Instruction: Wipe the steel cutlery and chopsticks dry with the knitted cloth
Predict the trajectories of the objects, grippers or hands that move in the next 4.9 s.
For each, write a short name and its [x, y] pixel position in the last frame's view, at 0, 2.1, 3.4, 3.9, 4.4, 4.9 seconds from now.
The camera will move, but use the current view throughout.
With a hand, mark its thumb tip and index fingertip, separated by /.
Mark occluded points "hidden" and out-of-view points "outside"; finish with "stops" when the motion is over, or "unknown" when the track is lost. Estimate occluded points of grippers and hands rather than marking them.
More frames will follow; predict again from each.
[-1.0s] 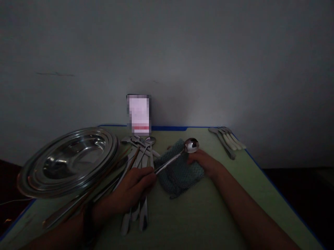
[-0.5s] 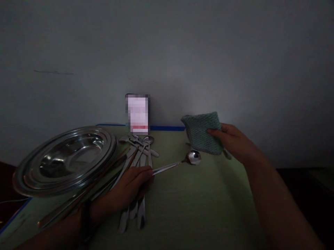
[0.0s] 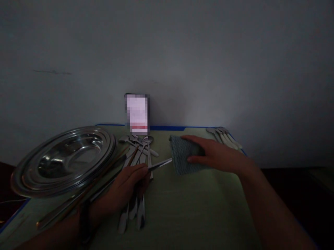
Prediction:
green knitted cloth: [186, 156] [174, 147] [162, 157] [172, 147] [168, 155] [165, 155]
long steel spoon: [167, 162] [161, 159] [161, 158] [162, 170] [159, 172] [158, 175]
left hand: [148, 167]/[144, 190] [152, 168]/[146, 192] [156, 181]/[147, 197] [156, 190]/[144, 202] [155, 189]/[157, 193] [156, 192]/[152, 196]
right hand: [189, 159]/[181, 139] [174, 144]/[175, 137] [166, 149]/[162, 152] [180, 139]/[174, 141] [166, 145]/[165, 144] [164, 146]/[163, 144]

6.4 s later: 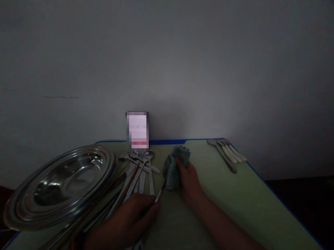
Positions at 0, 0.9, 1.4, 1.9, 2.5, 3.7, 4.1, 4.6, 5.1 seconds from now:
green knitted cloth: [174, 167] [177, 172] [189, 201] [193, 195] [195, 195] [186, 194] [181, 197] [179, 198] [177, 164]
long steel spoon: [163, 187] [176, 167] [177, 195] [180, 196] [177, 193] [158, 186] [147, 183] [141, 181] [141, 195]
left hand: [159, 207]/[151, 223] [156, 189]/[152, 206] [156, 192]/[161, 179] [162, 210]/[165, 183] [162, 207]/[163, 186] [154, 190]/[158, 177] [150, 184]/[154, 186] [143, 176]/[150, 182] [143, 178]/[144, 198]
right hand: [175, 157]/[172, 158] [174, 160]/[171, 166] [178, 201]/[176, 200] [184, 197]/[186, 198] [185, 196]/[184, 198] [177, 192]/[171, 192] [172, 193]/[166, 192] [169, 196]/[166, 194] [185, 152]/[175, 157]

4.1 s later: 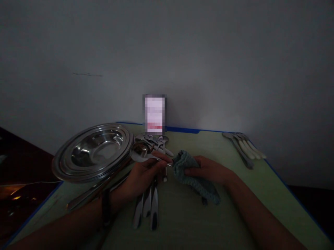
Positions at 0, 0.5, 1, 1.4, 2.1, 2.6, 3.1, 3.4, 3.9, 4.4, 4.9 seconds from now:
green knitted cloth: [193, 178] [191, 179] [191, 149] [186, 162] [192, 158] [181, 164] [191, 152] [193, 159] [193, 157] [199, 173] [200, 153]
long steel spoon: [163, 161] [158, 158] [158, 170] [164, 170] [165, 170] [170, 175] [177, 168] [176, 170] [176, 166] [178, 169] [180, 160]
left hand: [166, 163]/[169, 165] [160, 154]/[165, 161] [160, 156]/[160, 173] [169, 166]/[163, 188] [172, 168]/[166, 188] [175, 180]/[169, 192] [177, 182]/[171, 195] [176, 181]/[170, 194] [171, 176]/[164, 192] [168, 170]/[159, 192] [169, 169]/[165, 188]
right hand: [185, 174]/[178, 173] [182, 176]/[178, 174] [201, 140]/[189, 143] [193, 155]/[188, 150] [192, 150]/[184, 151] [181, 155]/[180, 149] [193, 143]/[190, 142] [190, 152]/[190, 146] [191, 150]/[189, 146] [195, 164]/[191, 161] [201, 142]/[198, 142]

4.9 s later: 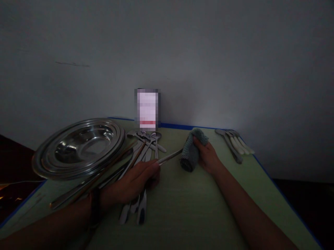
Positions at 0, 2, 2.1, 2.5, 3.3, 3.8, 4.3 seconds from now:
long steel spoon: [172, 156] [175, 157] [176, 157] [174, 160] [175, 162] [174, 162] [172, 165]
left hand: [160, 165]/[156, 184] [162, 175]/[157, 190] [163, 175]/[158, 190] [165, 177]/[156, 190] [166, 180]/[155, 192] stops
right hand: [193, 138]/[191, 138] [200, 134]/[189, 137] [202, 133]/[188, 135] [194, 138]/[187, 138] [187, 142]/[187, 139] [194, 140]/[190, 140] [186, 143]/[184, 141]

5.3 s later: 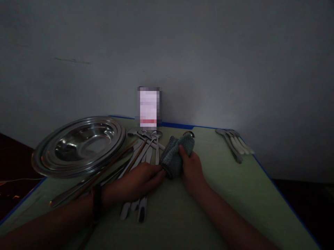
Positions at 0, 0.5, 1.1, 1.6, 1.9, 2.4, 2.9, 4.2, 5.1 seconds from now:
green knitted cloth: [175, 156] [187, 147] [189, 148] [186, 149] [182, 152] [192, 148] [178, 159] [196, 147] [187, 155]
long steel spoon: [174, 156] [174, 163] [174, 163] [173, 163] [172, 163] [176, 163] [176, 160] [176, 169] [184, 160]
left hand: [167, 175]/[161, 185] [167, 179]/[159, 190] [167, 179]/[157, 190] [166, 178]/[155, 191] [166, 178]/[156, 190] [167, 178]/[156, 192] [166, 176]/[159, 188] [166, 187]/[152, 195] [163, 167]/[157, 181]
right hand: [180, 146]/[176, 151] [192, 139]/[190, 140] [190, 139]/[189, 138] [187, 142]/[187, 139] [185, 143]/[185, 142] [196, 139]/[191, 142] [184, 148]/[176, 153] [194, 140]/[195, 138] [185, 144]/[180, 155]

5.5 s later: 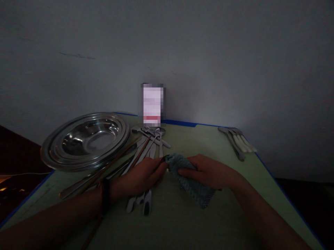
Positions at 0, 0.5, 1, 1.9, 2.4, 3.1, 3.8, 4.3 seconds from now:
green knitted cloth: [191, 181] [224, 174] [209, 172] [206, 167] [206, 167] [206, 167] [206, 167] [188, 163]
long steel spoon: [183, 170] [187, 158] [181, 128] [235, 139] [234, 137] [233, 138] [236, 138] [240, 145]
left hand: [169, 164]/[163, 176] [165, 156]/[164, 168] [145, 123]/[142, 148] [214, 142]/[209, 136] [212, 142]/[210, 136] [211, 142]/[210, 136] [204, 137]/[206, 136] [157, 156]/[162, 151]
right hand: [182, 173]/[184, 180] [213, 168]/[212, 172] [211, 174]/[206, 165] [237, 136]/[230, 134] [234, 136]/[229, 137] [234, 136]/[231, 138] [227, 134]/[225, 132] [181, 151]/[184, 148]

